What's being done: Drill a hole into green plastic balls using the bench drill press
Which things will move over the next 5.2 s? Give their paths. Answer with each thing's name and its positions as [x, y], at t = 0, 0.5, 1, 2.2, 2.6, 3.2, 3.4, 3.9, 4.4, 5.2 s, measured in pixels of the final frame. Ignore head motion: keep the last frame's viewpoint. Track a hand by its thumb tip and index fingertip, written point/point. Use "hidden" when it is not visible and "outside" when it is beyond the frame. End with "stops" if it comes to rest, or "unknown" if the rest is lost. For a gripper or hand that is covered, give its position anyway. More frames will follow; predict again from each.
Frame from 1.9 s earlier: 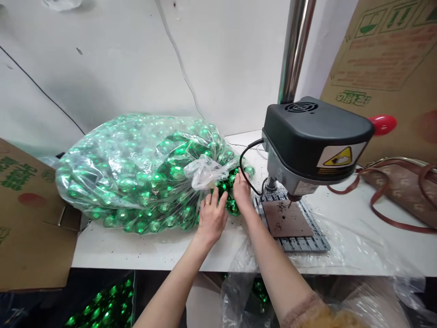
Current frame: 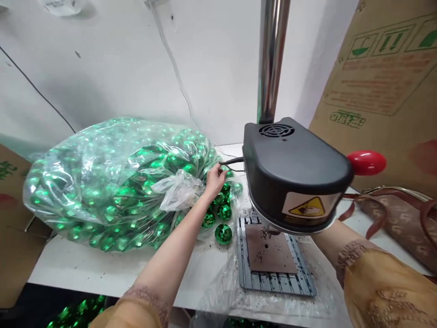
drill press feed lever with red knob: [366, 164] [366, 164] [366, 161] [354, 160] [355, 156] [389, 225] [383, 229] [371, 244] [366, 246] [387, 222]
shiny green plastic ball: [223, 235] [227, 229] [250, 227] [262, 231] [264, 232] [267, 232] [267, 233] [269, 235] [269, 235] [268, 327]

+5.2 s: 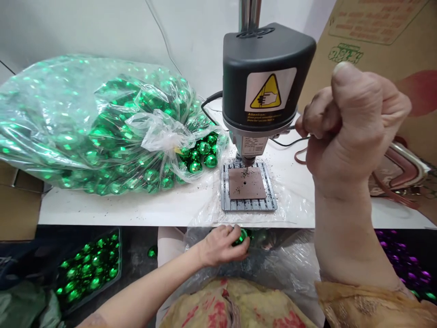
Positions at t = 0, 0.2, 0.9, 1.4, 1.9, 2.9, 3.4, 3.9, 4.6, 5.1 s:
drill press feed lever with red knob: [328, 123] [324, 122] [329, 120] [334, 118] [328, 131] [310, 157] [320, 139] [329, 114] stops
shiny green plastic ball: hidden hidden [231, 167] [243, 175] [245, 179] [246, 179] [246, 180] [235, 238] hidden hidden
shiny green plastic ball: hidden hidden hidden [211, 161] [211, 161] [211, 161] [211, 161] [211, 161] [220, 163] [242, 175]
left hand: [246, 250]/[252, 241] [236, 254]/[245, 245] [230, 165]/[226, 159] [246, 180]/[240, 168] [250, 188]/[244, 171] [250, 189]/[244, 171] [250, 188]/[244, 170] [245, 257]/[245, 239] [220, 162]/[216, 156] [243, 181]/[236, 169]
right hand: [337, 72]/[339, 129] [337, 70]/[335, 130] [348, 72]/[336, 130] [346, 72]/[336, 127] [352, 87]/[327, 149] [308, 151]/[319, 174] [332, 108]/[324, 156] [343, 58]/[336, 116] [351, 55]/[343, 118] [353, 51]/[342, 114]

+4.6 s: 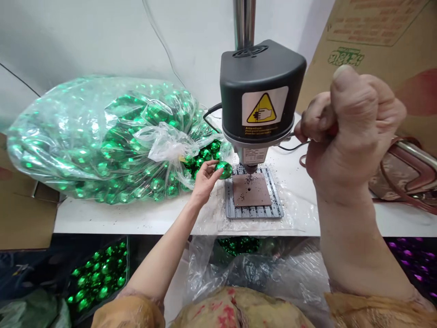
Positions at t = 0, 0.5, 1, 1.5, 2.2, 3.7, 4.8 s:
drill press feed lever with red knob: [328, 128] [330, 125] [330, 131] [316, 155] [312, 164] [328, 128] [332, 128]
shiny green plastic ball: [223, 169] [246, 181] [251, 184] [251, 185] [251, 185] hidden hidden
shiny green plastic ball: [201, 175] [201, 175] [201, 175] [201, 175] [201, 175] [197, 169] [245, 183]
left hand: [223, 169]/[219, 163] [247, 187]/[240, 176] [257, 194]/[247, 177] [257, 194]/[247, 178] [257, 194]/[247, 178] [207, 176]/[207, 172] [244, 185]/[242, 174]
right hand: [342, 72]/[341, 127] [343, 68]/[341, 124] [335, 90]/[333, 140] [319, 138]/[326, 172] [303, 166]/[324, 184] [342, 78]/[340, 127] [348, 80]/[333, 130]

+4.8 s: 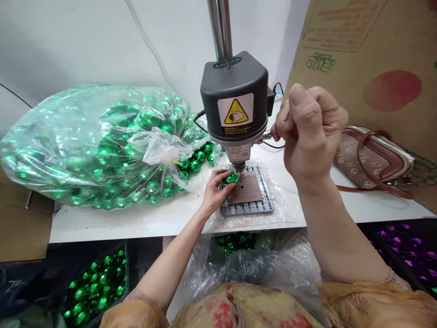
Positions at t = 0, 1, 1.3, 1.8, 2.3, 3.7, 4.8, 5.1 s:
drill press feed lever with red knob: [294, 126] [295, 127] [294, 132] [291, 141] [287, 155] [289, 132] [293, 129] [294, 127]
shiny green plastic ball: [232, 179] [240, 181] [240, 180] [241, 180] [240, 179] [229, 235] hidden hidden
left hand: [236, 183]/[234, 173] [244, 191]/[236, 176] [245, 188]/[236, 175] [248, 189]/[238, 176] [247, 189]/[239, 176] [206, 183]/[211, 177] [230, 178]/[226, 172] [237, 181]/[230, 172]
right hand: [296, 88]/[297, 127] [293, 93]/[299, 130] [291, 94]/[299, 133] [293, 116]/[296, 154] [286, 148]/[300, 170] [292, 91]/[299, 128] [295, 93]/[297, 130] [298, 94]/[296, 132]

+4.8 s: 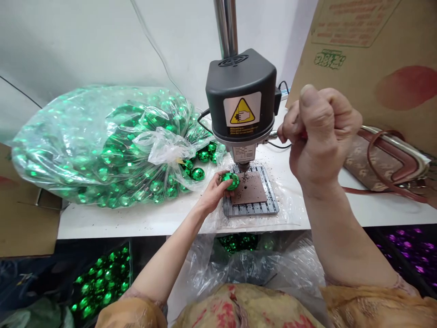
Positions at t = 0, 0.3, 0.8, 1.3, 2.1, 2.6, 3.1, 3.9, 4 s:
drill press feed lever with red knob: [303, 129] [305, 127] [306, 129] [300, 147] [295, 159] [300, 151] [302, 124] [303, 129] [304, 125]
shiny green plastic ball: [231, 181] [236, 181] [244, 184] [244, 184] [244, 184] [244, 183] [243, 242] hidden hidden
left hand: [234, 178]/[230, 172] [241, 182]/[234, 172] [250, 188]/[243, 175] [251, 189]/[244, 175] [252, 189]/[245, 176] [252, 188]/[244, 175] [247, 261]/[251, 246] [210, 178]/[213, 172] [211, 172]/[210, 167]
right hand: [307, 91]/[307, 130] [311, 92]/[306, 132] [306, 95]/[307, 133] [301, 131]/[310, 159] [289, 155]/[305, 174] [294, 132]/[305, 163] [301, 83]/[309, 125] [304, 85]/[308, 126] [303, 87]/[306, 127]

